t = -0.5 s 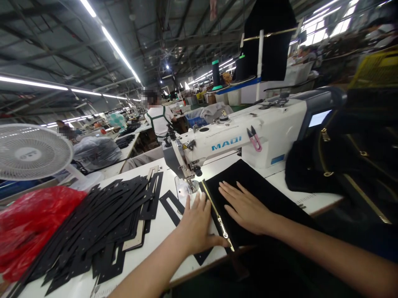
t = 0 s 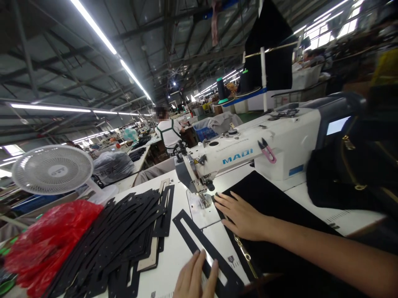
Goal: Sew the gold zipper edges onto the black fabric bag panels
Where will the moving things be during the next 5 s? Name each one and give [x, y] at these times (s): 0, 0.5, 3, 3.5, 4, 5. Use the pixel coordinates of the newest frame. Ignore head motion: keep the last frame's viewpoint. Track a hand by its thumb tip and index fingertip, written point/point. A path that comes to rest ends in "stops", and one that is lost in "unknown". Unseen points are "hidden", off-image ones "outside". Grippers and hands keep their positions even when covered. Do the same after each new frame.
black fabric panel with gold zipper: [271, 225] [261, 220] [263, 213] [257, 217] [249, 212] [255, 205]
black slotted zipper trim strip: [204, 252] [203, 256] [214, 222] [222, 236] [220, 231] [219, 222]
left hand: [206, 279]/[213, 257] [191, 256]/[198, 241] unknown
right hand: [225, 219]/[215, 205] [224, 212]/[216, 199] [216, 222]/[210, 206] [221, 230]/[208, 211] [218, 220]/[205, 206] [219, 216]/[209, 199]

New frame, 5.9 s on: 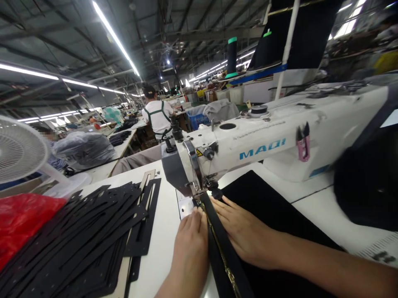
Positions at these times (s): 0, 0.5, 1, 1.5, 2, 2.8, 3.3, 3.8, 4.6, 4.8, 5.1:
black fabric panel with gold zipper: [271, 230] [277, 244] [267, 235] [269, 240] [268, 227] [246, 198] [247, 196] [248, 201] [247, 201] [247, 198] [248, 195]
black slotted zipper trim strip: [224, 257] [230, 264] [217, 251] [215, 243] [213, 234] [201, 200] [202, 211] [201, 206] [202, 206] [202, 203] [205, 202]
left hand: [199, 227]/[208, 215] [200, 228]/[211, 218] [206, 256]/[218, 239] [206, 264]/[219, 249] [202, 255]/[218, 244] [194, 219]/[206, 216] [193, 238]/[201, 239] [208, 247]/[221, 239] [201, 241]/[214, 236] [199, 239]/[212, 232] [198, 239]/[211, 231]
right hand: [220, 234]/[201, 212] [219, 232]/[203, 211] [239, 290]/[223, 263] outside [242, 297]/[226, 297] [217, 233]/[211, 240] [205, 212]/[202, 216] unknown

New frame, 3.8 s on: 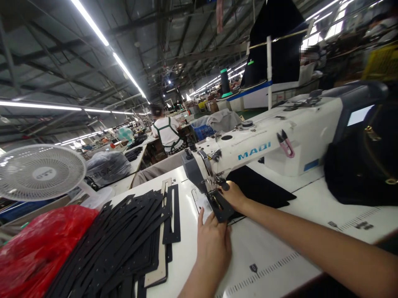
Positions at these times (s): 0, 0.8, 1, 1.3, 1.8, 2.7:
black fabric panel with gold zipper: [252, 190] [251, 191] [251, 189] [252, 187] [253, 189] [244, 181]
black slotted zipper trim strip: [216, 199] [216, 199] [216, 196] [219, 196] [216, 197] [211, 191]
left hand: [225, 228]/[234, 222] [219, 222]/[228, 219] [217, 221]/[227, 218] [216, 223]/[226, 217] [221, 221]/[228, 218] [211, 204]/[217, 207]

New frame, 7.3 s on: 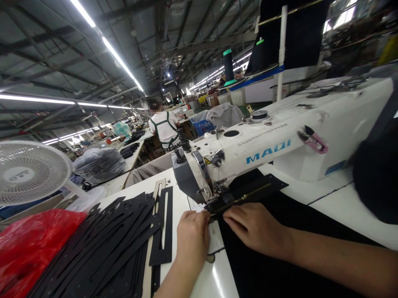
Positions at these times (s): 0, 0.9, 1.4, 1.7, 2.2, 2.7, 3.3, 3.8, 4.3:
black fabric panel with gold zipper: [286, 244] [286, 243] [287, 245] [291, 242] [282, 253] [288, 257] [277, 245] [273, 223] [278, 239]
black slotted zipper trim strip: [246, 196] [246, 195] [246, 195] [248, 194] [247, 192] [246, 193] [247, 192] [245, 191] [246, 247]
left hand: [203, 218]/[211, 217] [203, 216]/[210, 217] [208, 219]/[215, 219] [209, 222]/[216, 220] [211, 219]/[216, 217] [213, 216]/[216, 219] [211, 215]/[213, 220] [207, 212]/[212, 219] [236, 261]/[247, 254]
right hand: [229, 214]/[224, 219] [228, 227]/[223, 224] [226, 226]/[223, 225] [224, 221]/[226, 225] [223, 213]/[222, 217] [224, 211]/[221, 215] [222, 211]/[217, 215] [218, 212]/[214, 217] [297, 297]/[271, 275]

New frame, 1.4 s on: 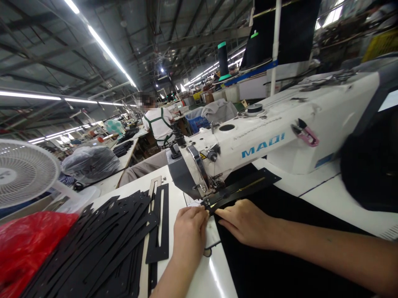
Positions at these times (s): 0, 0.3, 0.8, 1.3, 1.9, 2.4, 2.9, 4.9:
black fabric panel with gold zipper: [280, 236] [284, 233] [276, 243] [281, 246] [271, 236] [266, 216] [272, 231] [269, 238]
black slotted zipper trim strip: [241, 190] [243, 188] [242, 187] [241, 188] [242, 186] [240, 186] [241, 239] [224, 247]
left hand: [204, 215]/[211, 214] [205, 217]/[211, 215] [207, 215]/[212, 212] [209, 212]/[212, 214] [206, 211]/[209, 215] [203, 208]/[208, 214] [232, 254]/[242, 247] [216, 236]/[226, 213]
right hand: [222, 220]/[219, 220] [220, 215]/[222, 220] [219, 208]/[217, 212] [220, 206]/[217, 210] [218, 206]/[213, 210] [214, 207]/[210, 212] [289, 284]/[266, 265] [241, 169]/[242, 175]

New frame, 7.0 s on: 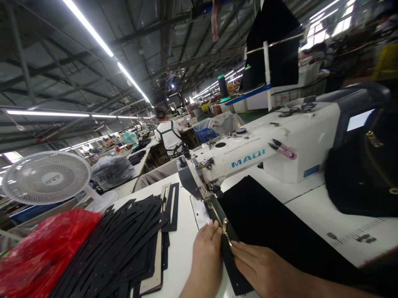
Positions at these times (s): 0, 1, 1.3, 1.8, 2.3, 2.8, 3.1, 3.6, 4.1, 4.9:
black fabric panel with gold zipper: [267, 232] [252, 205] [251, 205] [252, 205] [251, 205] [247, 199] [243, 201] [241, 202] [245, 198] [239, 189]
black slotted zipper trim strip: [226, 240] [216, 215] [218, 215] [220, 219] [215, 217] [213, 208] [213, 208] [212, 210] [211, 206] [209, 199]
left hand: [215, 240]/[225, 228] [210, 222]/[218, 216] [216, 234]/[220, 215] [215, 236]/[220, 216] [213, 240]/[219, 220] [208, 229]/[215, 216] [207, 232]/[212, 228] [209, 234]/[217, 227] [209, 229]/[219, 227] [208, 217]/[211, 212]
right hand: [242, 268]/[226, 263] [228, 230]/[217, 230] [222, 216]/[222, 219] unknown

